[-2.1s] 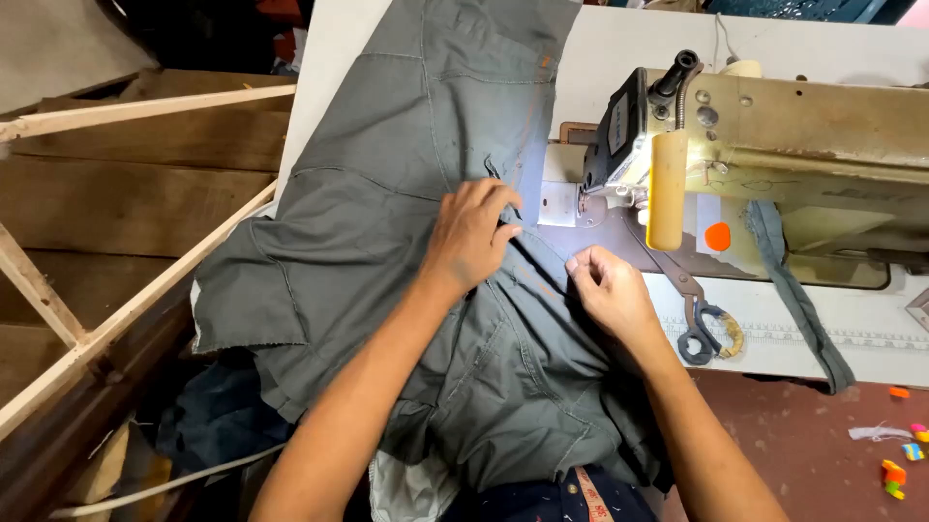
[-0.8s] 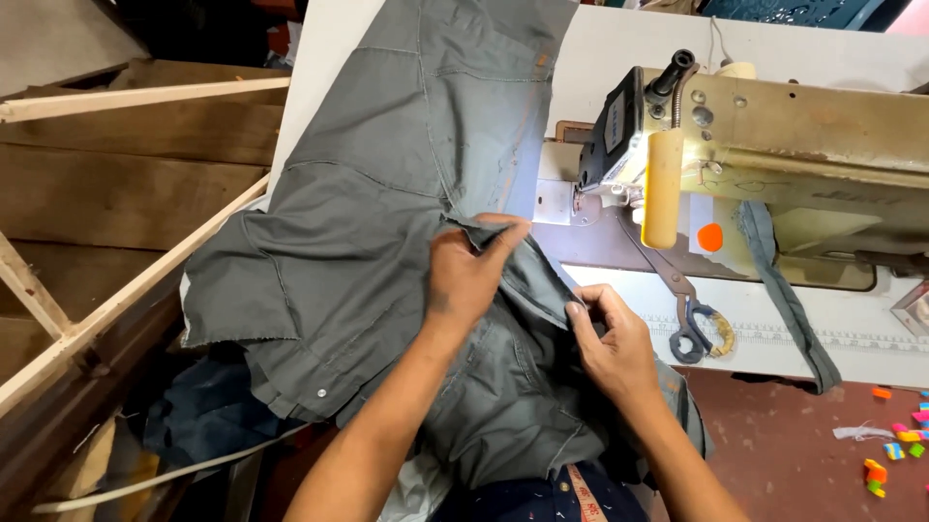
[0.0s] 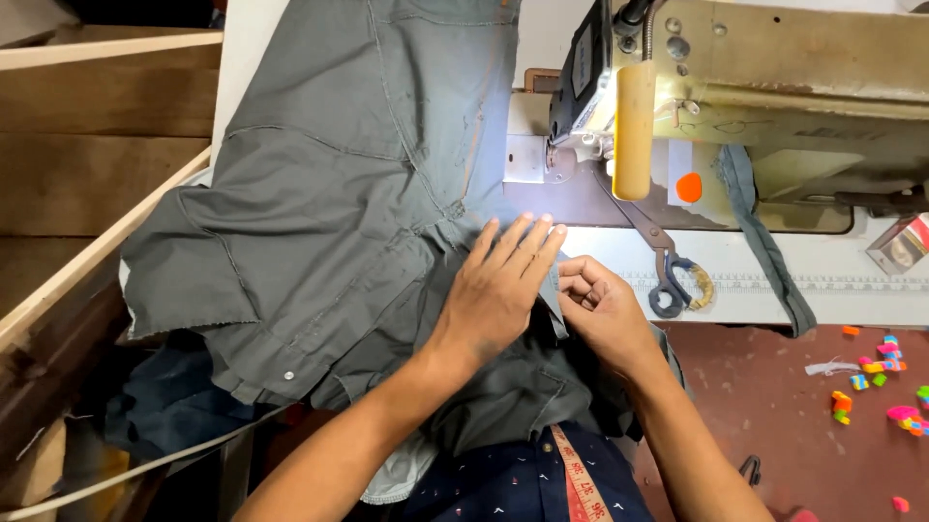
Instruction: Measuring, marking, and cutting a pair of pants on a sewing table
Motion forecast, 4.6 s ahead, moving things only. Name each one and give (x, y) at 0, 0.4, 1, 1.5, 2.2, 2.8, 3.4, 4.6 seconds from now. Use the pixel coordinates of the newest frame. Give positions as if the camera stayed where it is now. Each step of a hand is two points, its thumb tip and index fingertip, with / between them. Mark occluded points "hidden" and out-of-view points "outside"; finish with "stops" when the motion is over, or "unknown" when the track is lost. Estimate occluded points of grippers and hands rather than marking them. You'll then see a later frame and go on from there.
gray-green pants: (399, 232) (397, 224) (399, 222) (406, 220) (404, 218) (387, 229) (384, 248) (383, 248)
large tailor scissors: (660, 244) (660, 244) (660, 244) (660, 244) (660, 244) (644, 258) (623, 276) (673, 248)
left hand: (529, 268)/(561, 230) (541, 279)/(571, 243) (533, 302)/(544, 204) (511, 254)/(499, 245) (491, 259)/(478, 250) (526, 276)/(527, 269) (525, 286)/(529, 284) (532, 292)/(536, 273)
right hand: (550, 295)/(548, 274) (558, 277)/(542, 282) (565, 324)/(546, 312) (587, 309)/(577, 291) (593, 295)/(591, 276) (613, 215)/(637, 202) (573, 287)/(584, 283) (605, 225)/(623, 230)

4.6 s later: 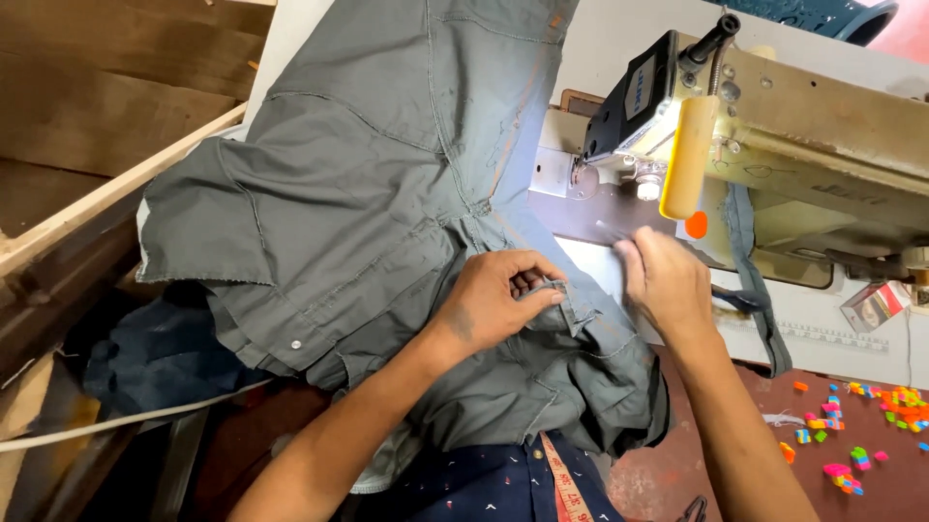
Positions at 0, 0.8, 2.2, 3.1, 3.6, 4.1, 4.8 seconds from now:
gray-green pants: (414, 232) (414, 222) (424, 220) (428, 210) (428, 213) (421, 213) (430, 205)
left hand: (553, 296)/(559, 278) (561, 317)/(547, 315) (503, 225)/(512, 196) (469, 211)/(480, 199) (481, 226)/(496, 179) (462, 233)/(484, 206) (499, 205)/(500, 197)
right hand: (619, 245)/(634, 253) (576, 311)/(586, 320) (526, 271)/(535, 240) (573, 301)/(576, 293) (573, 303)/(575, 282) (573, 331)/(597, 329) (580, 360)/(589, 364)

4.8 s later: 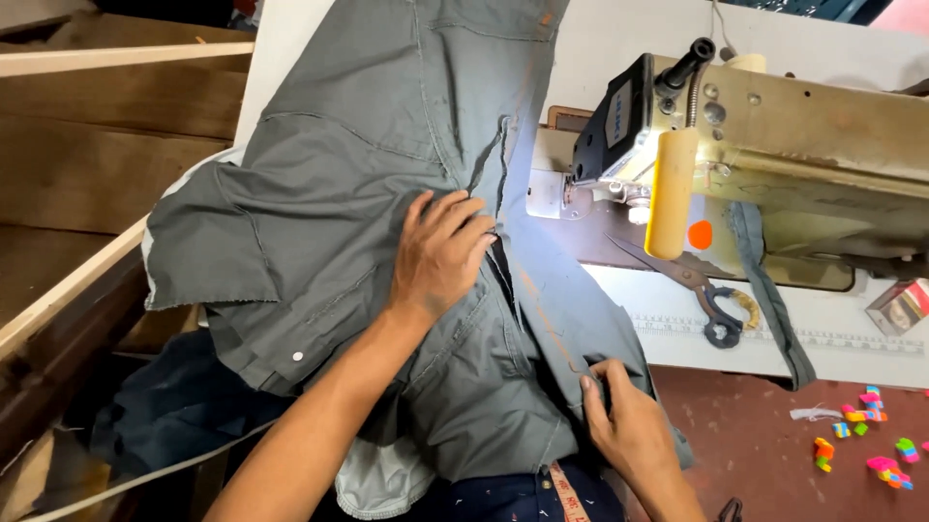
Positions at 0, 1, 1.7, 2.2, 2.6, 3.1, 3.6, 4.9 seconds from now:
gray-green pants: (418, 239) (421, 240) (410, 258) (403, 264) (408, 264) (412, 257) (404, 278) (419, 260)
left hand: (487, 235)/(486, 228) (492, 240)/(492, 216) (277, 411)/(200, 426) (246, 384)/(250, 379) (261, 387)/(271, 425) (267, 388)/(278, 412) (264, 392)/(274, 417) (274, 390)/(278, 396)
right hand: (585, 385)/(596, 388) (529, 299)/(535, 291) (527, 324)/(534, 288) (487, 276)/(481, 244) (498, 276)/(492, 243) (493, 279)/(486, 241) (495, 287)/(494, 239) (553, 252)/(552, 222)

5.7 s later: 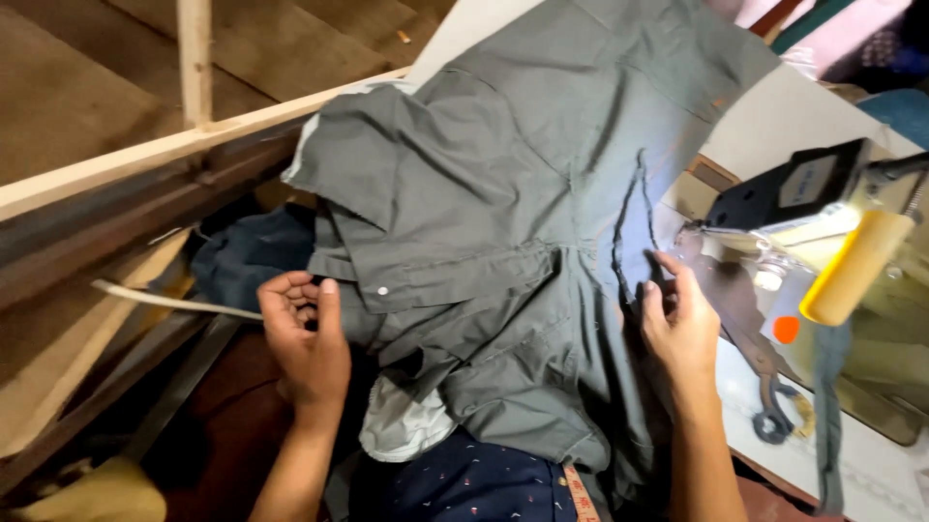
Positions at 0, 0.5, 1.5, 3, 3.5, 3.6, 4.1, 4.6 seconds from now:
gray-green pants: (523, 232) (514, 244) (511, 241) (547, 219) (568, 216) (540, 216) (525, 213) (534, 216)
large tailor scissors: (762, 365) (762, 365) (762, 365) (762, 365) (762, 365) (765, 367) (773, 475) (751, 484)
left hand: (325, 284)/(301, 279) (516, 296)/(515, 281) (641, 276)/(609, 252) (555, 195)/(550, 192) (685, 347)/(670, 350) (706, 463)/(712, 426) (688, 428)/(723, 416) (715, 411)/(710, 427)
right hand: (651, 287)/(655, 255) (647, 295)/(656, 264) (643, 321)/(654, 289) (613, 419)/(634, 380) (777, 440)/(791, 408) (771, 429)/(778, 400) outside/(773, 521) outside/(749, 515)

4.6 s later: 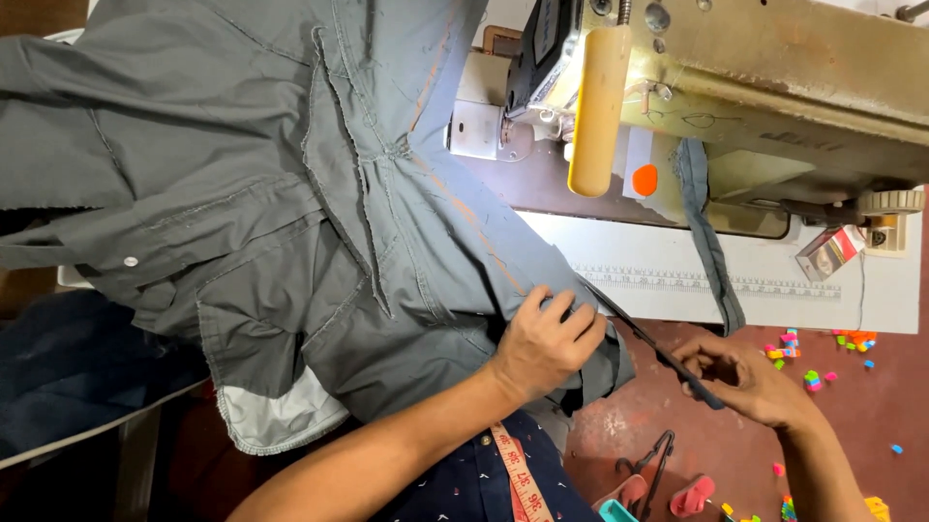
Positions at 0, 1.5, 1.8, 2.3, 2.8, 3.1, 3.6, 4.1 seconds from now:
large tailor scissors: (656, 348) (613, 315) (618, 319) (613, 305) (646, 241) stops
left hand: (585, 306)/(588, 323) (581, 307)/(581, 331) (582, 310)/(583, 331) (546, 321)/(531, 292) (513, 323)/(508, 284) (502, 317)/(506, 312) (461, 226)/(431, 163) (486, 276)/(485, 284)
right hand: (683, 379)/(670, 370) (644, 350)/(632, 348) (645, 360)/(642, 354) (646, 349)/(639, 340) (674, 301)/(678, 272) (629, 301)/(636, 267) (452, 390)/(442, 365) (529, 355)/(520, 319)

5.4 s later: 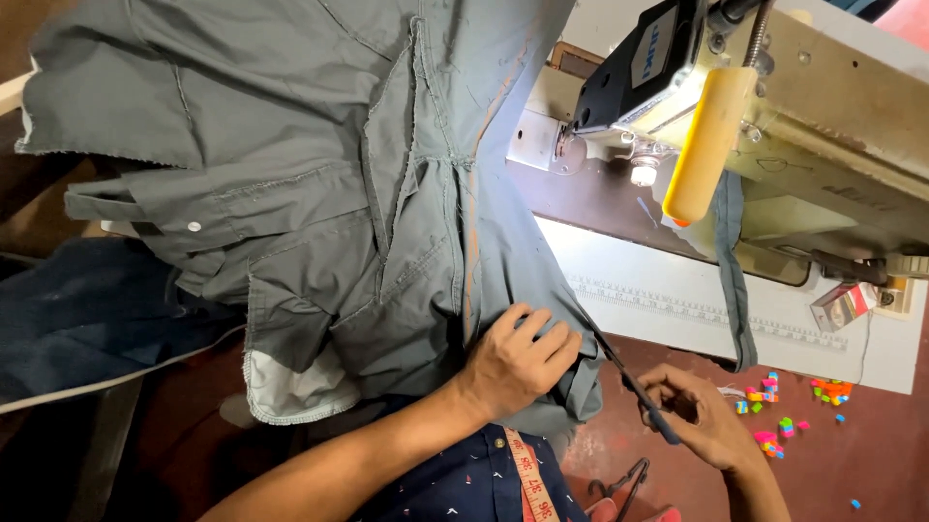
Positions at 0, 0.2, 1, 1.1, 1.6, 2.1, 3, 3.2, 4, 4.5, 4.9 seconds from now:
gray-green pants: (370, 196) (371, 194) (372, 167) (376, 162) (386, 182) (391, 181) (382, 191) (381, 187) (390, 199) (402, 174) (400, 174)
large tailor scissors: (624, 374) (620, 369) (681, 270) stops
orange tailor's chalk: (681, 223) (681, 223) (681, 223) (695, 206) (701, 196) (702, 186) (728, 226) (756, 323) (711, 291) (520, 270) hidden
flat white ruler strip: hidden hidden (683, 185) (683, 185) (674, 218) (671, 214) (695, 214) (696, 253) (703, 237) stops
left hand: (570, 325)/(571, 334) (572, 325)/(569, 335) (399, 154)/(365, 108) (391, 156)/(365, 113) (367, 153)/(361, 144) (384, 190)/(357, 166) (399, 202)/(380, 164) (414, 210)/(380, 157) (416, 178)/(400, 167) (497, 153)/(478, 128) (485, 162)/(465, 144)
right hand: (644, 405)/(632, 401) (638, 399)/(627, 398) (697, 246)/(702, 229) (679, 227)/(693, 201) (690, 199)/(698, 200) (657, 178)/(678, 194) (697, 221)/(716, 237) (722, 311)/(735, 326) (677, 268)/(675, 263) (481, 246)/(483, 254) (518, 258)/(533, 270)

